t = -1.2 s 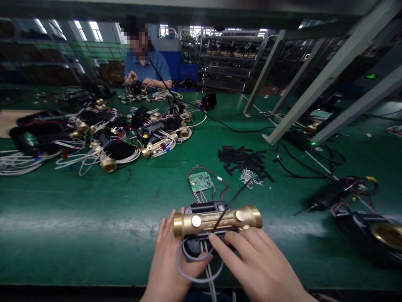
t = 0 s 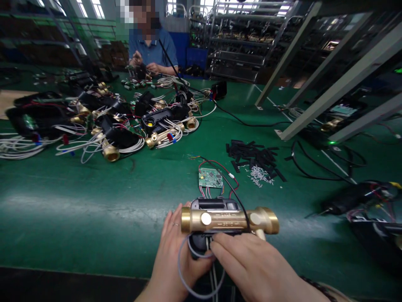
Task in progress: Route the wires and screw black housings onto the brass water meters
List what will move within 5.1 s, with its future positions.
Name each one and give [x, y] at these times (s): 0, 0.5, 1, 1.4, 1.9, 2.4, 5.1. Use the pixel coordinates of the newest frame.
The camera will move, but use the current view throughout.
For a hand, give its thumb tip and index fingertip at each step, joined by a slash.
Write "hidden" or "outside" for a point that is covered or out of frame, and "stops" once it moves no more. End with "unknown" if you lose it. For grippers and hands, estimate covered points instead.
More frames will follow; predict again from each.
left hand: [209, 248]/[203, 217] [210, 248]/[197, 207] [212, 249]/[213, 212] [213, 245]/[209, 209] [215, 238]/[208, 206] [213, 238]/[208, 206] [206, 243]/[200, 203]
right hand: [234, 266]/[215, 255] [238, 275]/[216, 265] [248, 276]/[226, 258] [241, 264]/[220, 253] [232, 262]/[211, 253] [229, 258]/[209, 249] [257, 283]/[238, 277]

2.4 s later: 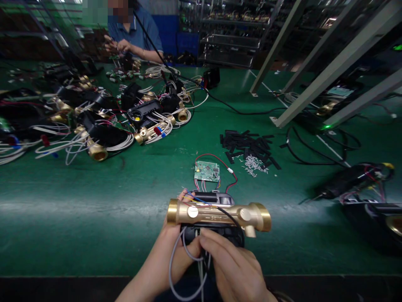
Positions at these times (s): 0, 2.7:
left hand: [206, 232]/[201, 201] [200, 236]/[193, 199]
right hand: [221, 252]/[201, 244] [247, 277]/[228, 272]

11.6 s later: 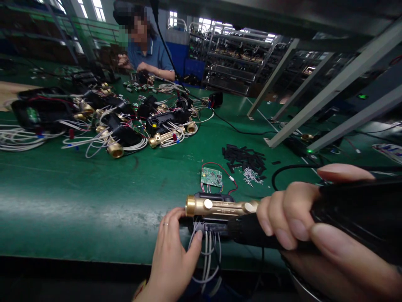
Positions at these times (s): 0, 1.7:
left hand: [194, 229]/[187, 215] [200, 224]/[202, 200]

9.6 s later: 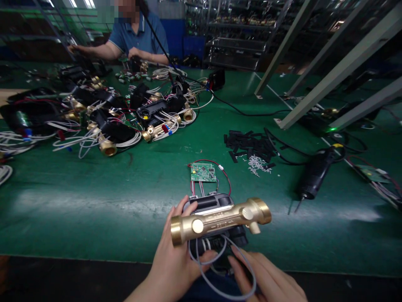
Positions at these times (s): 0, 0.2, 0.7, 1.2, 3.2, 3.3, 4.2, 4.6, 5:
small black plastic clamp strip: hidden hidden hidden hidden hidden hidden [294, 218] [222, 261] [211, 240]

